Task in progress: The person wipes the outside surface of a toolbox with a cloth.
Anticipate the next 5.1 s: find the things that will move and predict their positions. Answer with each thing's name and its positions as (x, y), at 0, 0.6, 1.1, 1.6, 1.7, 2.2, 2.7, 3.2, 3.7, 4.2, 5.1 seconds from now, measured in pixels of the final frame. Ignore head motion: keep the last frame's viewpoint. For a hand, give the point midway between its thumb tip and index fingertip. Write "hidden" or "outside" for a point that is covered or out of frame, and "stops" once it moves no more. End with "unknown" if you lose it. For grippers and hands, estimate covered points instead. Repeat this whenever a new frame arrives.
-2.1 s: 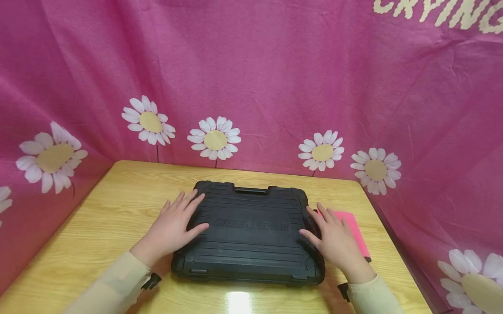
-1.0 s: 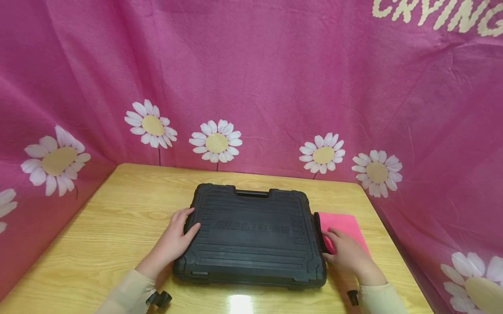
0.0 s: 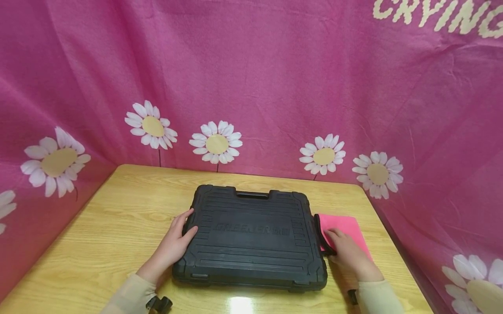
pink cloth with black trim: (343, 236) (341, 232) (339, 226) (322, 209) (315, 206) (284, 198) (253, 199) (243, 194) (232, 189) (230, 197) (229, 234)
right hand: (326, 240) (329, 235) (345, 220) (330, 202) (325, 198) (292, 191) (255, 192) (236, 196) (224, 196) (223, 207) (221, 245)

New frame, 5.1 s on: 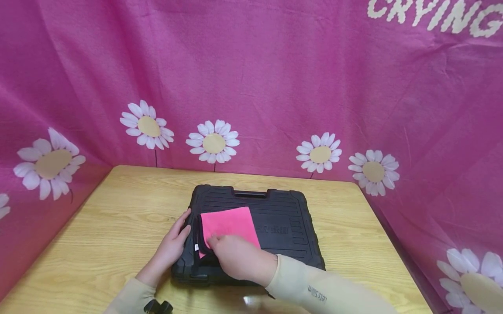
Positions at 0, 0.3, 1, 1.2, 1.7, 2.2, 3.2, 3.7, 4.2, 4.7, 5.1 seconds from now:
pink cloth with black trim: (227, 233) (229, 239) (231, 254) (233, 254) (235, 239) (248, 211) (254, 201) (250, 234) (253, 238) (255, 242) (256, 245)
right hand: (219, 245) (220, 250) (223, 267) (226, 267) (230, 246) (243, 217) (249, 207) (248, 239) unknown

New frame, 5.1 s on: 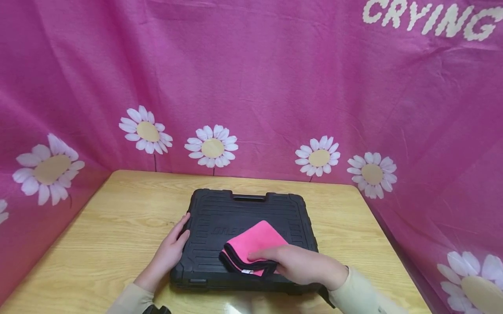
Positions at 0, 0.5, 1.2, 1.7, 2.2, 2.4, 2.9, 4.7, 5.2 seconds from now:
pink cloth with black trim: (255, 249) (262, 221) (263, 209) (266, 195) (268, 192) (269, 194) (274, 216) hidden (294, 229)
right hand: (263, 260) (266, 229) (267, 209) (270, 195) (273, 193) (269, 200) (273, 225) unknown

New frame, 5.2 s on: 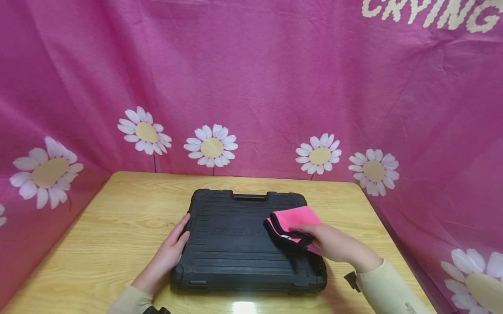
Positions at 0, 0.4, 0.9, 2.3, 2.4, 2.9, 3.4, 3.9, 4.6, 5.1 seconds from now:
pink cloth with black trim: (295, 229) (292, 205) (290, 193) (229, 181) (224, 181) (207, 187) (220, 187) (239, 189) (253, 191) (263, 190)
right hand: (299, 232) (294, 209) (294, 197) (237, 175) (233, 176) (216, 189) (231, 189) (248, 193) (263, 191) (271, 187)

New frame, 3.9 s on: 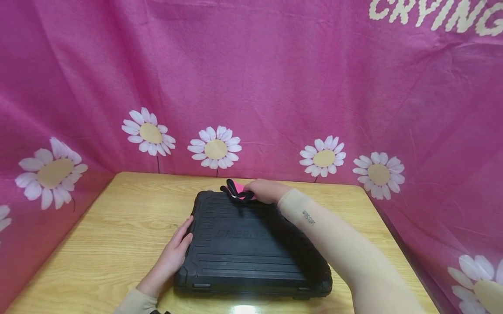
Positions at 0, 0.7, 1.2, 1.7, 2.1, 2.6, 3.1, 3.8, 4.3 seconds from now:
pink cloth with black trim: (243, 191) (257, 193) (267, 192) (283, 191) (300, 194) (308, 202) (319, 220) (333, 256) (338, 272)
right hand: (252, 195) (267, 193) (275, 189) (291, 190) (308, 197) (310, 202) (321, 218) (333, 255) (340, 278)

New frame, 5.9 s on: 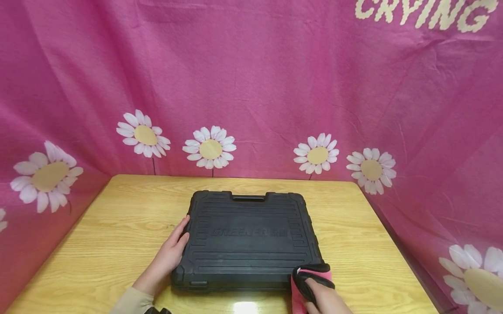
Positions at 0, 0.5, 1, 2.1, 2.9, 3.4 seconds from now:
pink cloth with black trim: (310, 287) (266, 289) (223, 287) (199, 285) (309, 231) (345, 218)
right hand: (301, 288) (262, 293) (220, 293) (200, 290) (318, 221) (352, 207)

